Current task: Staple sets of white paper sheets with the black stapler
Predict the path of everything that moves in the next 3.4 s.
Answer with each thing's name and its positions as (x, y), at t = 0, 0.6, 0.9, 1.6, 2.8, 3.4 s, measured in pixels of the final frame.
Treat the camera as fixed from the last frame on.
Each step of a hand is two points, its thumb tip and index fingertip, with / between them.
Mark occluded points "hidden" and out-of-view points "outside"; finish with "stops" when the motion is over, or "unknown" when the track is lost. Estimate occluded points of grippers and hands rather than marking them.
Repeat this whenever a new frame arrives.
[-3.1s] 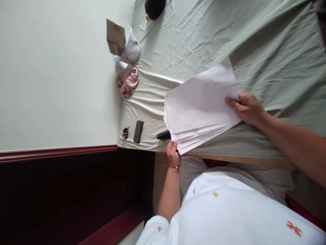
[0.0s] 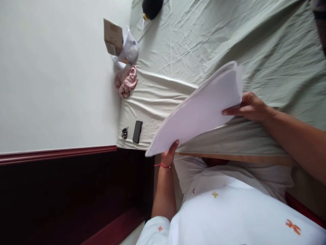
stack of white paper sheets: (198, 114) (195, 113) (197, 110) (202, 110) (200, 107) (202, 106)
left hand: (177, 141)/(173, 137) (184, 142)/(180, 137) unknown
right hand: (223, 115)/(225, 112) (222, 122)/(224, 118) (220, 120)/(222, 117) (221, 105)/(220, 105) (222, 104)/(222, 106) (219, 104)/(218, 106)

